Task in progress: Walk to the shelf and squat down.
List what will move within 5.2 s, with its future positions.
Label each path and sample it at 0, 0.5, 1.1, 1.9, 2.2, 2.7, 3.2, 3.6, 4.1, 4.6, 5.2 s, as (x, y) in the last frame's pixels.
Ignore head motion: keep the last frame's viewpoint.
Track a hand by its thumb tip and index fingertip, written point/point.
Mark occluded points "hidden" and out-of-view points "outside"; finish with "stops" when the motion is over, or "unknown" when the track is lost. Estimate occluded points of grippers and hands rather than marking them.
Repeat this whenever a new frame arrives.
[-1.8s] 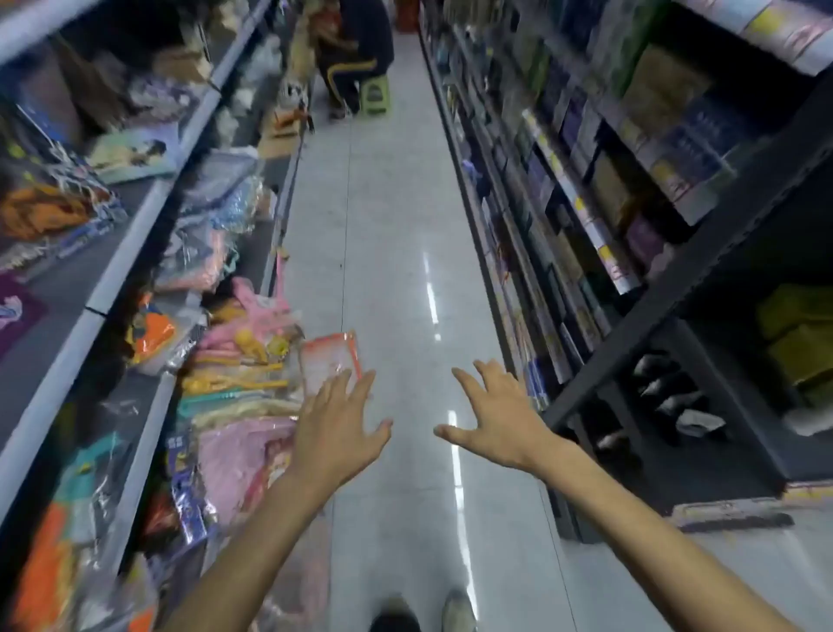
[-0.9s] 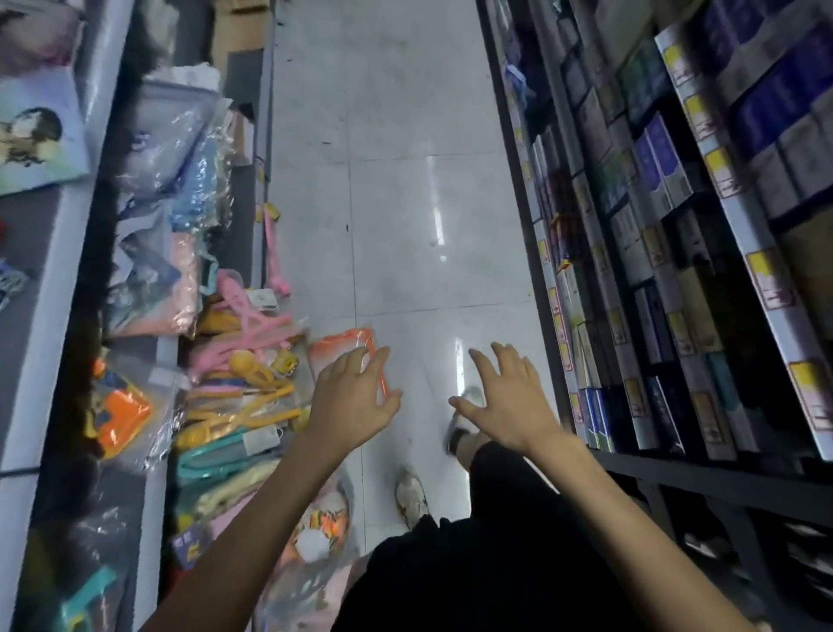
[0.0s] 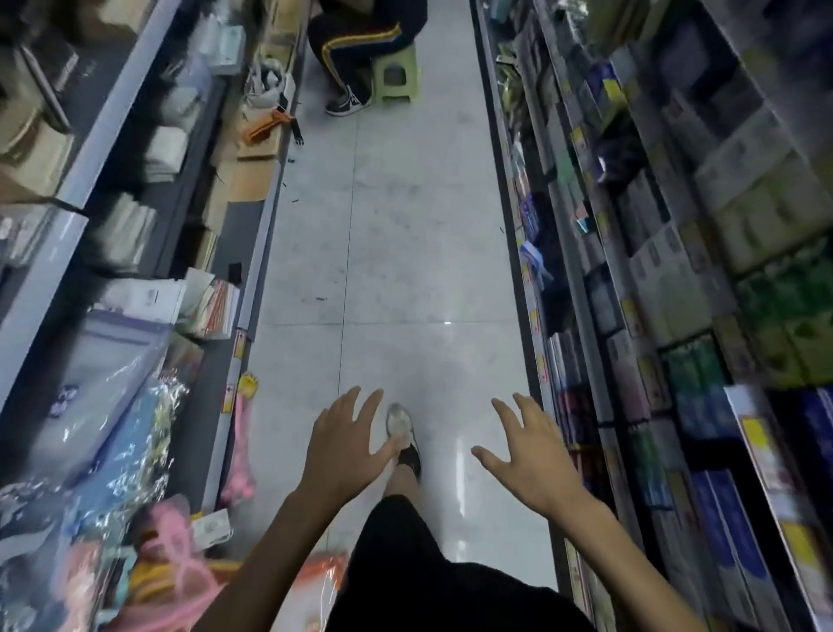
left hand: (398, 434)/(378, 392) (394, 221)/(384, 205) (440, 60)/(436, 36) outside outside outside outside outside outside outside outside
right hand: (476, 442)/(498, 395) (448, 221)/(468, 203) (491, 57)/(498, 21) outside outside outside outside outside outside outside outside

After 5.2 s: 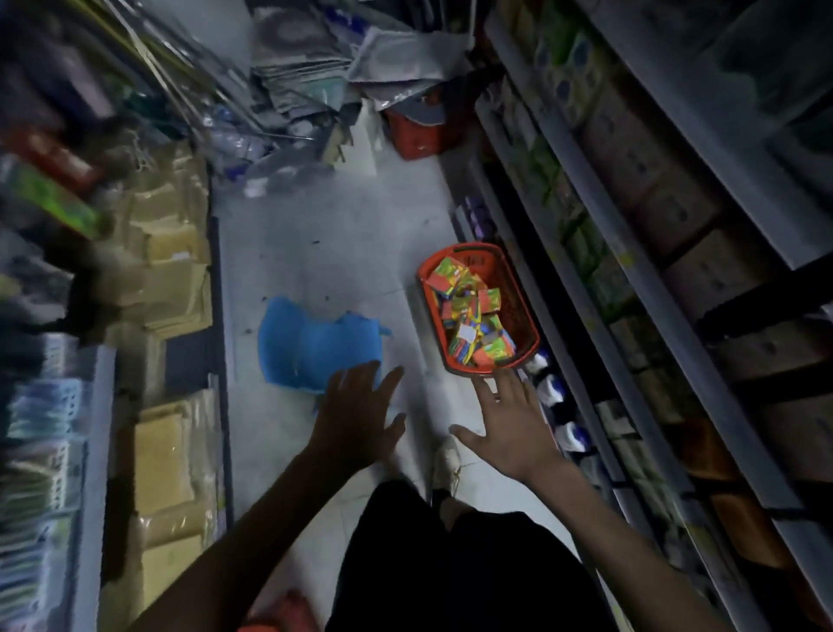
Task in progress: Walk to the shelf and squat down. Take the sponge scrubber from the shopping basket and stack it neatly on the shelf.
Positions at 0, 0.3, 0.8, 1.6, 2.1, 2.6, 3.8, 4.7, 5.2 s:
multicolor sponge scrubber pack: (446, 275) (446, 275) (446, 275) (446, 275) (446, 275) (446, 275) (441, 282) (458, 266) (481, 245)
multicolor sponge scrubber pack: (458, 308) (458, 308) (458, 308) (458, 308) (458, 308) (458, 308) (456, 309) (477, 287) (469, 288)
left hand: (401, 423)/(393, 380) (419, 313)/(421, 288) (441, 196)/(463, 186) (428, 236)/(450, 236) (454, 290)/(468, 288) (464, 288)/(480, 286) (453, 284)/(480, 268) (460, 259)/(474, 251) (477, 230)/(484, 225)
right hand: (454, 425)/(477, 374) (459, 342)/(488, 317) (467, 247)/(505, 257) (441, 265)/(464, 288) (455, 300)/(475, 307) (456, 299)/(474, 307) (458, 298)/(475, 312) (475, 274)/(502, 277) (473, 275)/(486, 269)

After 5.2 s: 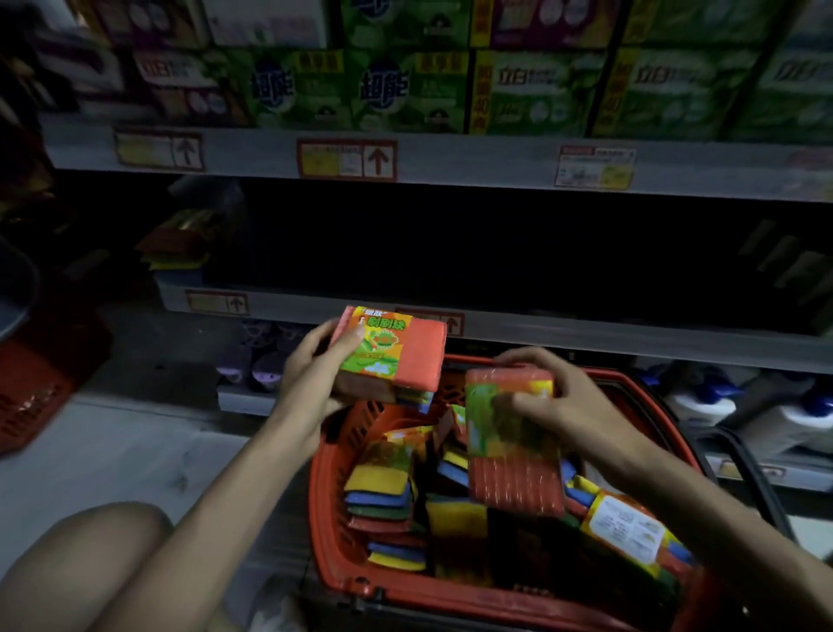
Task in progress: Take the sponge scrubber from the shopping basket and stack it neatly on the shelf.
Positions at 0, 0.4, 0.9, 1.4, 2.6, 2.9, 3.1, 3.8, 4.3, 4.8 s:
multicolor sponge scrubber pack: (389, 354) (412, 370) (417, 375) (379, 347) (320, 321) (280, 294) (252, 287) (223, 231) (220, 239) (215, 240)
multicolor sponge scrubber pack: (513, 439) (488, 495) (482, 497) (487, 439) (417, 453) (362, 438) (318, 435) (268, 343) (270, 336) (272, 335)
left hand: (362, 330)/(354, 316) (382, 346)/(395, 343) (411, 362)/(402, 344) (375, 343)/(345, 338) (297, 303)/(288, 314) (276, 321)/(247, 289) (247, 318)/(211, 270) (197, 267)/(197, 262) (200, 280)/(188, 263) (189, 275)/(178, 264)
right hand: (497, 402)/(497, 360) (466, 466)/(465, 343) (456, 467)/(468, 345) (475, 379)/(479, 377) (341, 402)/(349, 328) (287, 385)/(289, 315) (248, 377)/(249, 319) (207, 285)/(224, 270) (202, 272)/(229, 251) (197, 264)/(242, 251)

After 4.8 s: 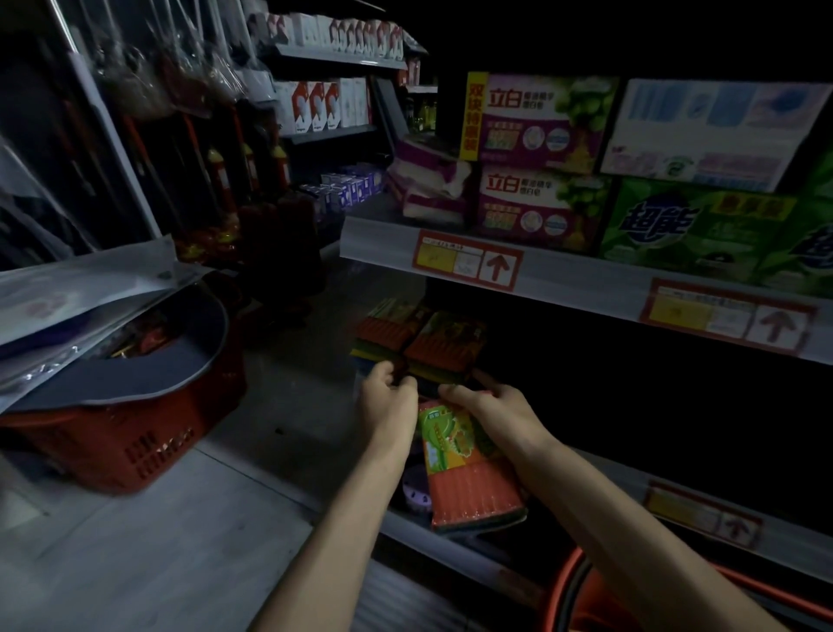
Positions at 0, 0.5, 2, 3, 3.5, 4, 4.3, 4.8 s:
multicolor sponge scrubber pack: (469, 465) (497, 473) (537, 391) (517, 370) (512, 372) (511, 370) (507, 378) (507, 378)
left hand: (407, 378)/(391, 360) (429, 402)/(437, 387) (531, 409)/(502, 379) (483, 397)/(459, 369) (462, 397)/(447, 382) (431, 382)/(431, 385) stops
right hand: (439, 377)/(467, 363) (477, 390)/(487, 390) (554, 425)/(557, 415) (526, 409)/(553, 389) (555, 425)/(556, 402) (506, 401)/(498, 408) (504, 404)/(494, 409) (502, 400)/(504, 407)

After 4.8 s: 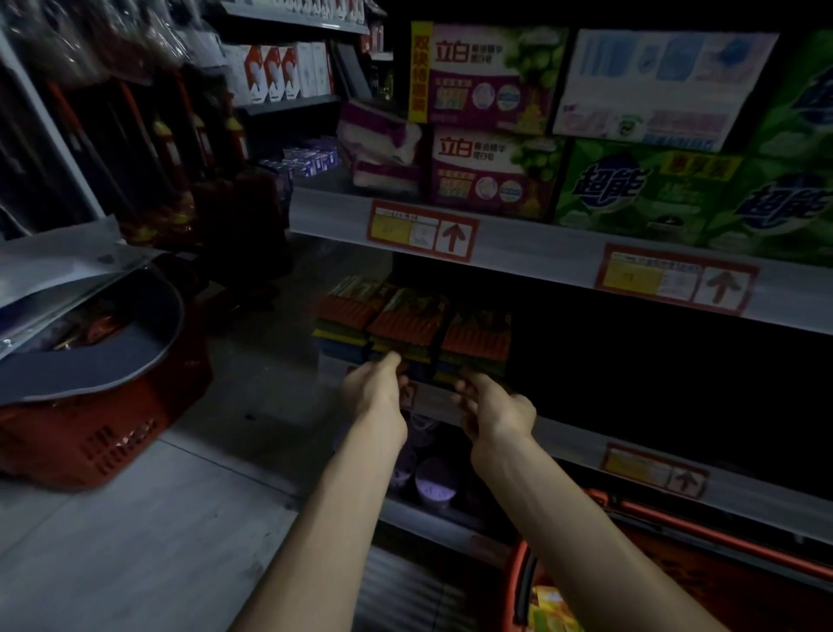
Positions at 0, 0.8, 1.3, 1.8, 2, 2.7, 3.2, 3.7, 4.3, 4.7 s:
left hand: (393, 356)/(393, 364) (423, 381)/(427, 382) (652, 529)/(677, 540) outside outside outside/(623, 576) outside/(652, 589) outside/(725, 547) outside/(822, 596) outside/(824, 603)
right hand: (467, 373)/(470, 381) (476, 386)/(475, 403) (743, 581)/(741, 568) outside outside outside outside outside outside outside

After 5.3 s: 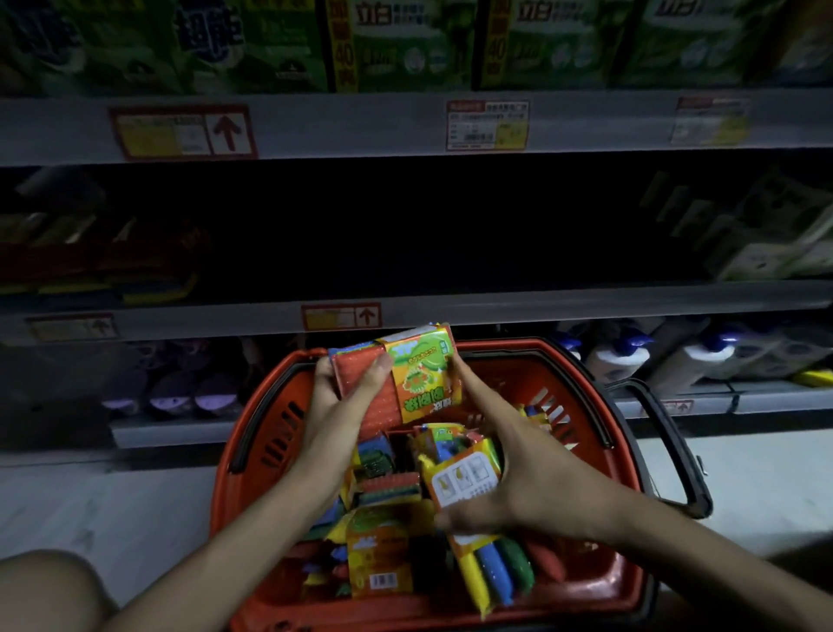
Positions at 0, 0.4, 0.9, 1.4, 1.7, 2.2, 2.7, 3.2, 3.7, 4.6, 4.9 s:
multicolor sponge scrubber pack: (394, 379) (386, 374) (390, 367) (344, 360) (327, 371) (309, 367) (269, 346) (223, 298) (195, 249) stops
multicolor sponge scrubber pack: (479, 515) (461, 522) (465, 513) (474, 425) (451, 472) (429, 460) (424, 435) (328, 440) (264, 403) (279, 357) (284, 355)
left hand: (393, 363)/(372, 359) (416, 380)/(369, 359) (417, 368)/(383, 351) (333, 353)/(333, 346) (315, 359)/(313, 356) (297, 365)/(297, 361) (250, 361)/(242, 350) (213, 318)/(202, 310) (185, 277)/(170, 279) (203, 301)/(182, 281) (195, 300)/(181, 284)
right hand: (444, 529)/(460, 349) (416, 538)/(445, 352) (425, 522)/(442, 347) (441, 389)/(462, 370) (427, 426)/(438, 403) (406, 439)/(429, 402) (379, 384)/(395, 380) (241, 382)/(260, 311) (207, 334)/(227, 267) (204, 290)/(235, 265) (207, 285)/(244, 284)

